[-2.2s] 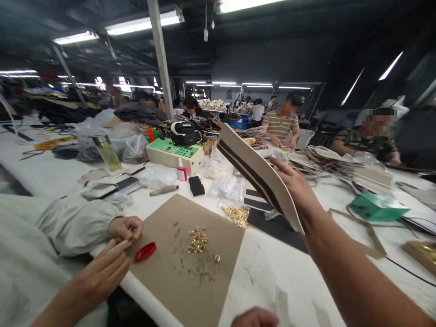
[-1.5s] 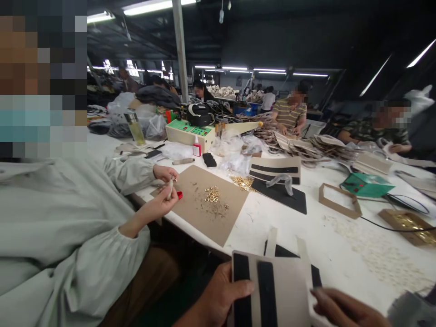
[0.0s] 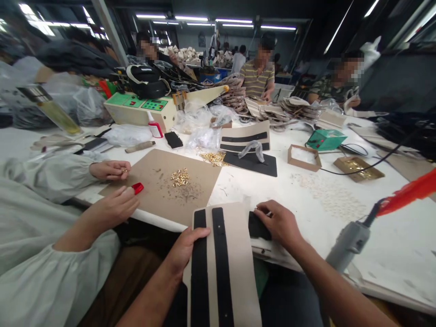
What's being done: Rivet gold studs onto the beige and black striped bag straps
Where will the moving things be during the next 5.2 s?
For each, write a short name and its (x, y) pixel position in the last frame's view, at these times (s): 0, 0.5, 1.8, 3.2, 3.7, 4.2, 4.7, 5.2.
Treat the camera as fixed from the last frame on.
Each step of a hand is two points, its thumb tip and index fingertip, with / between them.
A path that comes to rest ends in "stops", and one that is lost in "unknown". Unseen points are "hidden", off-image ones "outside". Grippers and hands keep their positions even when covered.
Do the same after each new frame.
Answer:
beige and black striped bag panel: (222, 271) (224, 274) (220, 272) (225, 273) (218, 293) (253, 301) (254, 284) (256, 270)
left hand: (212, 232)/(219, 229) (213, 237)/(219, 232) (212, 238)/(220, 233) (217, 239)/(223, 235) (209, 243)/(215, 234) (252, 243)/(250, 235) (252, 244)/(253, 243) (251, 223)/(251, 223)
right hand: (258, 210)/(258, 210) (253, 222)/(251, 223) (254, 222)/(251, 222) (254, 222)/(251, 222) (267, 218)/(263, 205) (265, 243)/(254, 234) (259, 244)/(260, 250) (259, 220)/(263, 225)

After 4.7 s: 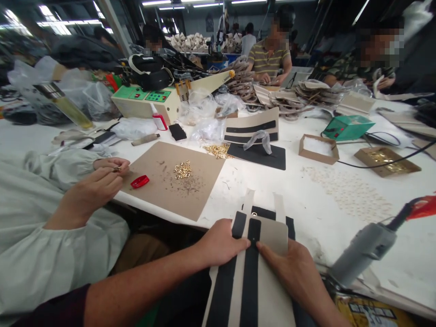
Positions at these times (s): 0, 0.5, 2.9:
beige and black striped bag panel: (251, 282) (255, 266) (256, 241)
left hand: (250, 241)/(252, 239) (251, 218)/(252, 219) (255, 221)/(256, 213)
right hand: (259, 241)/(260, 246) (261, 216)/(265, 220) (401, 251)/(392, 251)

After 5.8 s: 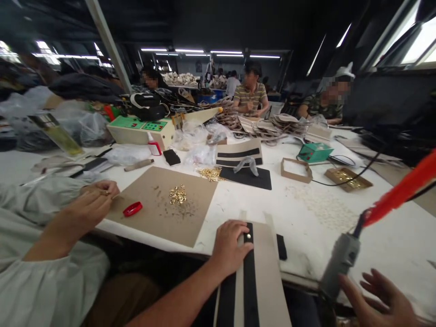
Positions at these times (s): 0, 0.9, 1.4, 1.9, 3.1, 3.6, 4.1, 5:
beige and black striped bag panel: (252, 282) (251, 280) (251, 282) (252, 280) (259, 301) (272, 227) (220, 277) (197, 256)
gray electric screwdriver: (340, 266) (277, 203) (274, 204) (262, 205) (372, 288) (377, 291) stops
left hand: (248, 246)/(249, 233) (253, 246)/(251, 233) (253, 245)/(252, 233) (254, 242)/(252, 235) (222, 298)/(238, 278) (250, 251)/(255, 247) (188, 275)/(199, 261) (137, 214)/(143, 210)

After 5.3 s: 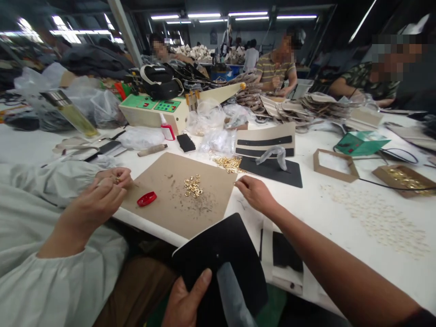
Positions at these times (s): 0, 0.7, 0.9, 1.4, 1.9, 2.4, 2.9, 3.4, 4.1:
beige and black striped bag panel: (228, 280) (240, 295) (241, 305) (242, 307) (246, 310) outside outside outside outside
gold stud: hidden (278, 239) (279, 241) (277, 244) (277, 245) (278, 244) (280, 250) (285, 255) (294, 264)
right hand: (237, 185)/(238, 191) (282, 242)/(283, 251) (285, 246)/(286, 246) (281, 246)/(277, 246) (281, 248)/(275, 247) (281, 248)/(277, 244) (293, 253)/(286, 242) outside/(337, 325) outside/(290, 308)

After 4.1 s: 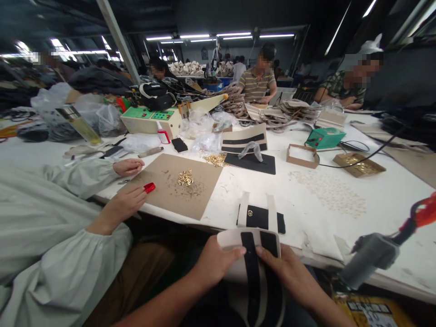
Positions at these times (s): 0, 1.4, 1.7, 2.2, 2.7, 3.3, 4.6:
beige and black striped bag panel: (252, 275) (251, 252) (252, 251) (252, 251) (251, 252) (249, 230) (249, 246)
left hand: (249, 249)/(248, 239) (247, 207)/(248, 205) (247, 206)/(248, 205) (247, 206)/(248, 206) (247, 208)/(243, 188) (247, 212)/(248, 206) (251, 218)/(249, 208)
right hand: (257, 246)/(248, 243) (257, 210)/(260, 217) (257, 209)/(261, 217) (256, 209)/(262, 217) (256, 209)/(262, 215) (299, 197)/(301, 196) (275, 201)/(276, 206)

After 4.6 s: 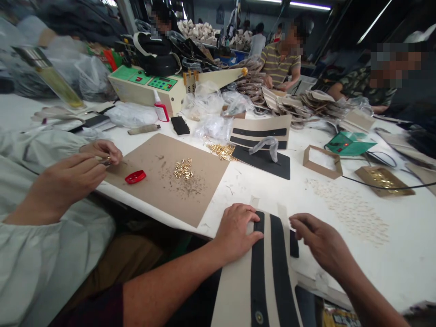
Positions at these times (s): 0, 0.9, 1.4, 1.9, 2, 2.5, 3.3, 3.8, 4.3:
beige and black striped bag panel: (258, 274) (258, 276) (258, 280) (257, 279) (258, 278) (259, 272) (258, 258) (260, 274) (265, 293)
gray electric screwdriver: hidden hidden hidden hidden (375, 222) (321, 202) (304, 206) (343, 206) (362, 282)
left hand: (262, 236)/(260, 222) (262, 236)/(260, 222) (262, 236)/(261, 223) (263, 235)/(261, 223) (263, 235)/(261, 223) (263, 236)/(263, 223) (265, 235)/(262, 224) (264, 237)/(262, 223) (224, 261)/(243, 251)
right hand: (295, 221)/(292, 224) (260, 223)/(261, 227) unknown

